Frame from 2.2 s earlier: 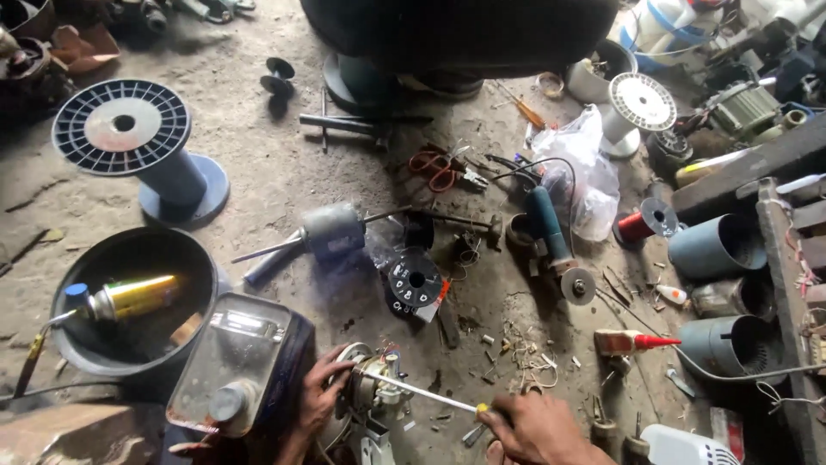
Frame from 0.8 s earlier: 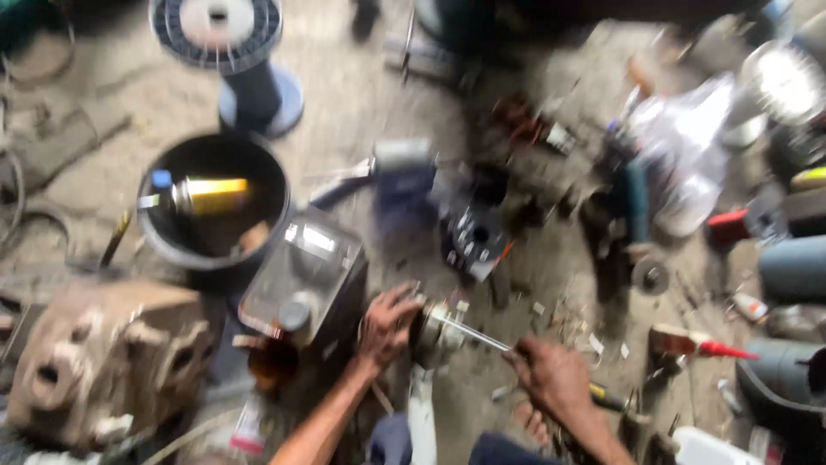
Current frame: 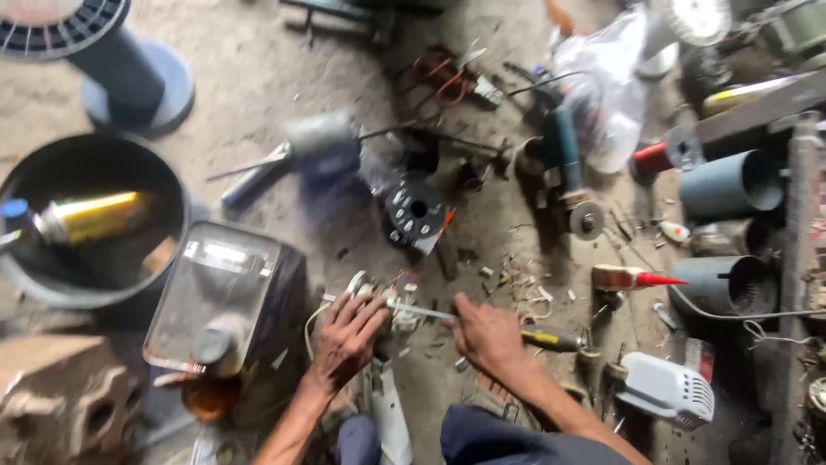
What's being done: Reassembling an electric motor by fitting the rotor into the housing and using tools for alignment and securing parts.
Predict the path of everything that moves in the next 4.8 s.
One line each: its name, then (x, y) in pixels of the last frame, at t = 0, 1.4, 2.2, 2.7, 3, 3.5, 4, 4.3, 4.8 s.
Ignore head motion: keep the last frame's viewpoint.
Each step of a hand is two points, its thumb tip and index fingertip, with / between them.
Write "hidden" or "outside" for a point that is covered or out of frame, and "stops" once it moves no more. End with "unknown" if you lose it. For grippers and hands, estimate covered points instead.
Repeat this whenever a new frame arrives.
yellow-handled screwdriver: (484, 325) (529, 320) stops
white fan neck with front motor housing: (382, 366) (403, 358) (417, 353) (400, 330) stops
motor stator with rear cover and gearbox: (400, 313) (425, 296) (424, 292) (411, 291) (410, 287) (407, 286) (419, 292) (453, 292) (520, 253)
left hand: (379, 316)/(387, 309) (398, 317)/(408, 311) (407, 327)/(404, 260) (388, 280)/(368, 265) (392, 274)/(373, 265) (398, 276)/(381, 263) stops
right hand: (456, 325)/(460, 315) (419, 293)/(424, 288) (420, 296)/(431, 259) (410, 283)/(395, 266) (401, 300)/(388, 276) (399, 300)/(398, 286) (413, 301)/(409, 284) (450, 306)/(440, 282) (502, 228)/(514, 232)

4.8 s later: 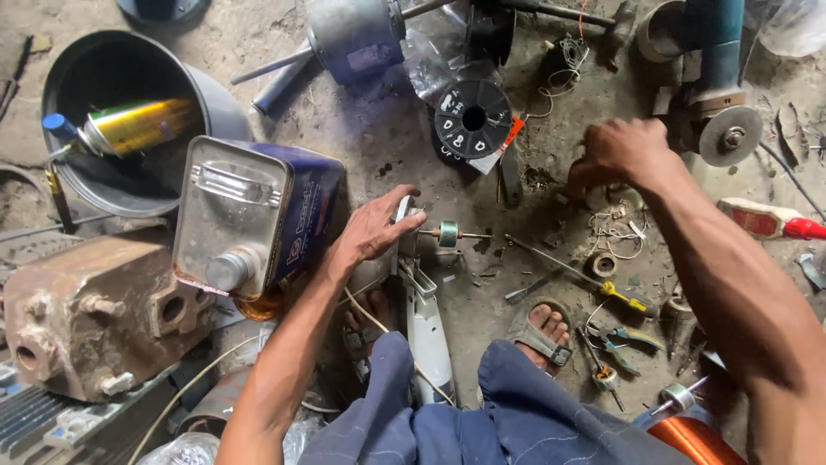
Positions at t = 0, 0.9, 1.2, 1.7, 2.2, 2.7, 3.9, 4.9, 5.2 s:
motor stator with rear cover and gearbox: (607, 189) (587, 178) stops
silver rotor with shaft: (605, 377) (605, 377) (605, 377) (605, 377) (605, 377) (605, 377) (599, 372) (536, 286) (536, 294)
left hand: (424, 217)/(417, 195) (412, 218)/(415, 194) (417, 219)/(417, 193) (423, 255)/(435, 227) (434, 253)/(441, 221) (429, 239)/(438, 206) (557, 379)/(601, 334) (534, 284)/(536, 271) (533, 295)/(539, 281)
right hand: (587, 155)/(602, 160) (504, 221)/(505, 201) (451, 253)/(455, 241) (451, 249)/(458, 241) (522, 278)/(523, 264) (598, 417)/(594, 407) (589, 390)/(609, 365) (557, 325)/(555, 308) (541, 307)/(540, 294)

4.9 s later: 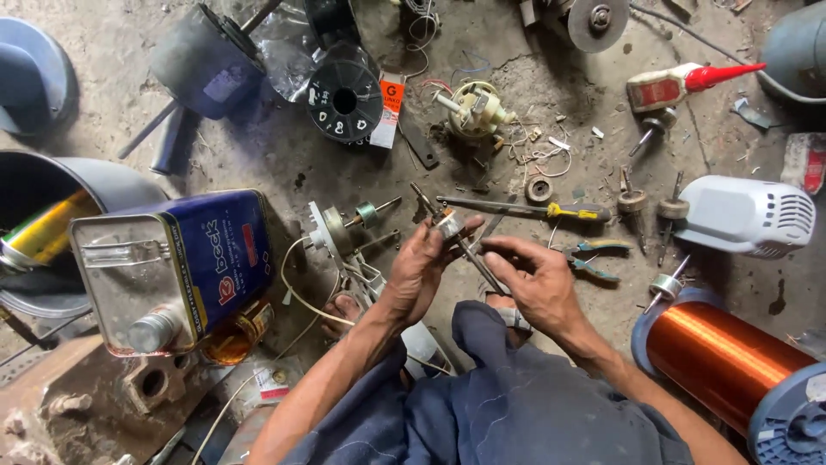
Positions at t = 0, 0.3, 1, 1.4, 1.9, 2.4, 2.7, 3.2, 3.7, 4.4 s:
silver rotor with shaft: (450, 229) (452, 236) (446, 232) (444, 231) (435, 232) (428, 229) (435, 241) (424, 229) (492, 233) (518, 190)
left hand: (441, 227)/(451, 215) (446, 238)/(454, 223) (451, 233)/(450, 226) (444, 233)/(443, 230) (431, 229)/(438, 221) (424, 230)/(432, 226) (441, 246)/(438, 233) (421, 233)/(421, 222) (493, 254)/(479, 250) (378, 217)/(376, 212)
right hand: (490, 258)/(485, 242) (469, 246)/(466, 235) (457, 245)/(461, 245) (455, 243)/(458, 245) (452, 242)/(454, 242) (434, 250)/(446, 226) (445, 263)/(456, 242) (479, 272)/(489, 249) (516, 230)/(531, 205) (411, 207)/(412, 190)

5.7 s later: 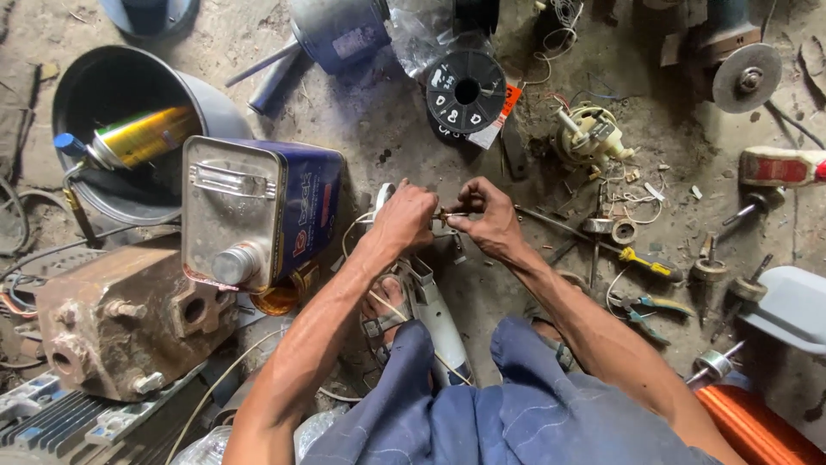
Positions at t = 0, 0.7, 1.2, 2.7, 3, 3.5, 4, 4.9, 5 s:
motor stator with rear cover and gearbox: (591, 136) (591, 136) (591, 136) (591, 136) (591, 136) (587, 125) (588, 126) (614, 129) (622, 147)
green rotor with shaft: (435, 214) (431, 218) (431, 220) (413, 225) stops
left hand: (422, 226)/(425, 213) (418, 231)/(427, 208) (422, 233)/(426, 207) (395, 196)/(391, 185) (413, 208)/(394, 182) (416, 208)/(395, 183) (414, 208)/(393, 183) (407, 211)/(393, 190) (405, 210)/(394, 188)
right hand: (448, 217)/(460, 196) (450, 226)/(451, 209) (458, 223)/(459, 219) (417, 235)/(417, 208) (415, 234)/(425, 228) (558, 157)/(597, 85) (569, 168)/(604, 81) (607, 162)/(617, 95) (610, 171)/(620, 107)

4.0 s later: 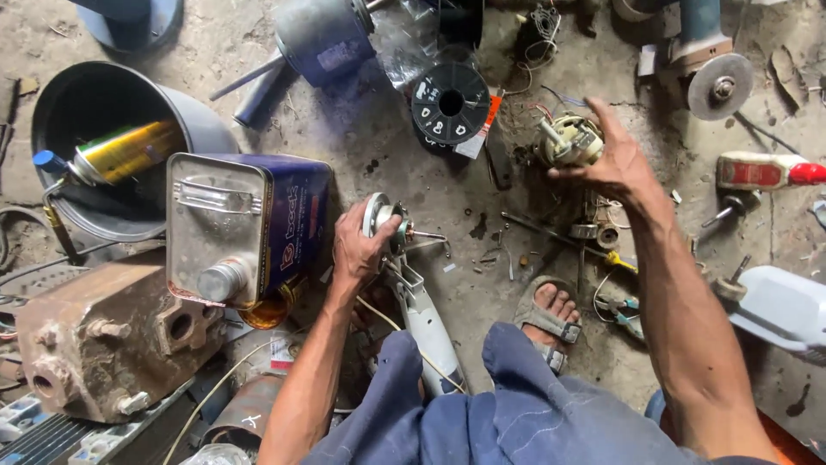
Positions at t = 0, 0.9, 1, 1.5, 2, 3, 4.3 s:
motor stator with rear cover and gearbox: (570, 142) (595, 144) (603, 163) (478, 235) (456, 230) (441, 231) (437, 232)
left hand: (403, 222)/(382, 197) (395, 225)/(382, 204) (393, 224)/(383, 202) (383, 216)/(382, 198) (384, 217)/(383, 202) (383, 217)/(381, 202) (394, 226)/(382, 198)
right hand: (553, 182)/(585, 99) (590, 176)/(597, 112) (592, 186)/(600, 125) (484, 258)/(477, 216) (462, 252)/(459, 201) (447, 249)/(447, 201) (442, 252)/(443, 204)

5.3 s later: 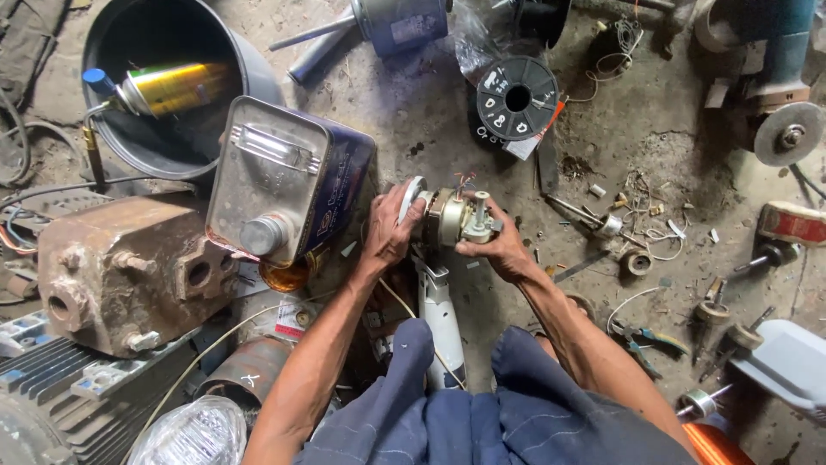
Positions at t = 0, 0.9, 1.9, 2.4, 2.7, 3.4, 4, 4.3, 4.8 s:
white fan neck with front motor housing: (431, 267) (430, 271) (426, 270) (428, 273) (431, 269) (517, 210) (531, 319) (492, 315) (472, 299)
motor stator with rear cover and gearbox: (461, 218) (452, 219) (446, 221) (444, 216) (450, 214) (495, 326) (495, 276) (434, 281) (378, 271)
left hand: (423, 201)/(420, 177) (411, 197)/(423, 179) (417, 196)/(419, 174) (451, 233)/(410, 181) (460, 226)/(413, 183) (476, 365)/(502, 170) (464, 262)/(480, 183) (378, 281)/(424, 218) (377, 293)/(405, 226)
right hand: (451, 254)/(464, 197) (443, 248)/(462, 200) (439, 254)/(451, 202) (451, 246)/(454, 203) (475, 244)/(459, 191) (571, 357)/(561, 187) (537, 288)/(525, 193) (507, 277)/(498, 226) (498, 255)/(492, 264)

